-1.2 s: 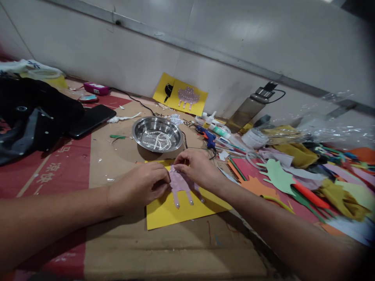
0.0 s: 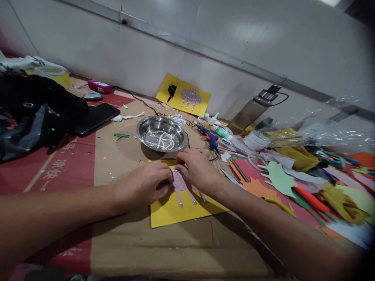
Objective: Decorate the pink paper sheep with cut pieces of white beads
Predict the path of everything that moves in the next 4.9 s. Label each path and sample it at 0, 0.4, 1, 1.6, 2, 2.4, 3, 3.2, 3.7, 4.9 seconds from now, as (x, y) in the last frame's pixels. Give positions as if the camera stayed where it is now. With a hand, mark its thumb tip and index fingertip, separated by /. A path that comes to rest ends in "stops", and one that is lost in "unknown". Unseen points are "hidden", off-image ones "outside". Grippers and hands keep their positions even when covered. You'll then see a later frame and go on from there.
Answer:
scissors with red and yellow handles: (261, 197) (261, 197) (261, 197) (261, 197) (261, 197) (261, 197) hidden hidden hidden (253, 200)
short strand of white beads: hidden hidden hidden hidden (175, 171) (176, 171) (175, 171) (176, 172) hidden (178, 162)
left hand: (168, 184)/(172, 187) (169, 184)/(173, 187) (168, 184)/(171, 186) (169, 183)/(171, 186) (169, 183)/(171, 186) (169, 183)/(171, 185) (169, 184)/(171, 186) (169, 183)/(171, 186) (169, 183)/(171, 185) (179, 163)/(175, 167)
right hand: (178, 164)/(178, 167) (177, 165)/(178, 168) (177, 165)/(177, 168) (180, 166)/(179, 169) (180, 164)/(180, 168) (181, 165)/(179, 168) (185, 160)/(181, 164) (186, 161)/(181, 163) (183, 168)/(176, 169) (272, 215)/(257, 198)

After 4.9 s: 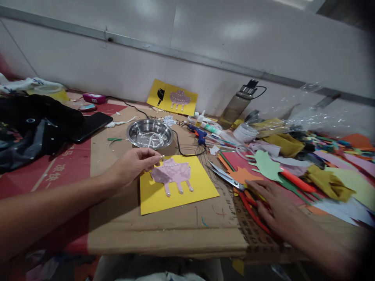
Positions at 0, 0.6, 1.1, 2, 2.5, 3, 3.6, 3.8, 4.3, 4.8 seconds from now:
scissors with red and yellow handles: (241, 188) (254, 185) (206, 165) (193, 167) (196, 170) (214, 168) (222, 176) stops
short strand of white beads: (162, 157) (167, 151) (175, 148) (165, 152) (169, 154) (171, 157) stops
left hand: (162, 157)/(160, 162) (169, 154)/(165, 158) (177, 151)/(174, 155) (174, 155)/(172, 158) (176, 157)/(174, 160) (173, 157)/(170, 160) (173, 159)/(171, 161) stops
right hand: (257, 200)/(244, 186) (263, 197)/(250, 176) (211, 180)/(197, 154) (196, 179)/(187, 161) (197, 181)/(186, 164) (214, 178)/(206, 161) (219, 165)/(210, 161) (207, 160)/(200, 162) (206, 161)/(206, 167) (209, 163)/(205, 165)

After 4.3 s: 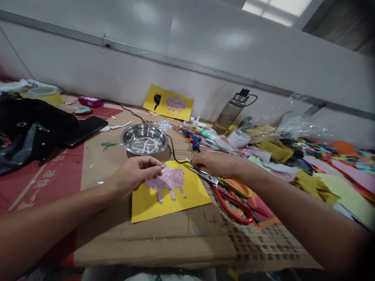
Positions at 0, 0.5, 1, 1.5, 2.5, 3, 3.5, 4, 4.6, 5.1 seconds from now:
short strand of white beads: (163, 166) (163, 167) (163, 166) (162, 165) (147, 146) stops
left hand: (165, 168)/(163, 170) (165, 169)/(163, 170) (164, 168)/(163, 169) (163, 165)/(162, 167) (150, 149)/(149, 151) stops
right hand: (199, 167)/(199, 173) (202, 169)/(199, 171) (203, 169)/(202, 173) (205, 167)/(203, 169) (165, 168)/(165, 170) (164, 168)/(165, 171) (166, 168)/(163, 172) (168, 170)/(166, 171) (163, 169)/(162, 171) (162, 168)/(164, 171)

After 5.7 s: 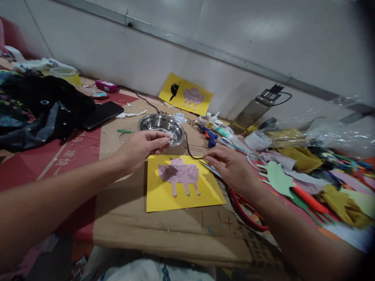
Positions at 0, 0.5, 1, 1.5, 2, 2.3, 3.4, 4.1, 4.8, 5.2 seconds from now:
scissors with red and yellow handles: (229, 186) (233, 183) (219, 171) (194, 150) (184, 158) (190, 157) (194, 161) (214, 162) (249, 187) (247, 187)
short strand of white beads: (171, 137) (173, 141) (173, 143) (182, 158) (183, 161) (184, 162) hidden (172, 146) (175, 150) (175, 150)
left hand: (172, 141)/(172, 141) (173, 145)/(173, 141) (174, 146)/(174, 143) (184, 160)/(184, 161) (186, 165)/(179, 170) (191, 167)/(183, 165) (177, 151)/(171, 145) (174, 147)/(170, 148) (177, 151)/(172, 151) (178, 151)/(173, 152)
right hand: (206, 158)/(203, 160) (249, 202)/(239, 183) unknown

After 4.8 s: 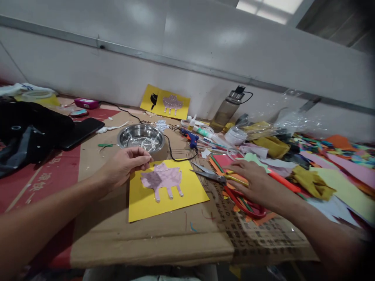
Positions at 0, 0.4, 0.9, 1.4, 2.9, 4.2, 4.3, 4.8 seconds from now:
short strand of white beads: (152, 158) (152, 158) (151, 156) (151, 157) (147, 154) stops
right hand: (228, 180)/(222, 172) (211, 170)/(208, 173) (211, 172)/(209, 174) (210, 169)/(209, 169) (161, 168)/(159, 169) (163, 168)/(162, 170) stops

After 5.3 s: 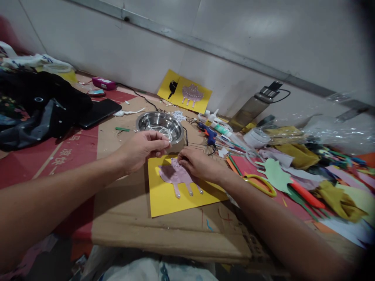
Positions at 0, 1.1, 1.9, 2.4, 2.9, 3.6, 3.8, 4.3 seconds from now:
short strand of white beads: (170, 143) (174, 164) (180, 151) (182, 157) (184, 158) (183, 153) (178, 150) (178, 150)
left hand: (172, 144)/(169, 146) (166, 173)/(171, 178) (180, 154)/(178, 155) (183, 159)/(181, 160) (186, 160)/(183, 152) (183, 155)/(178, 155) (179, 152)/(175, 153) (178, 153)/(174, 155)
right hand: (182, 161)/(179, 164) (182, 159)/(179, 162) (188, 154)/(184, 152) (182, 158)/(182, 159) (186, 160)/(187, 162) (187, 154)/(189, 151) (185, 159)/(184, 161) (188, 158)/(186, 159)

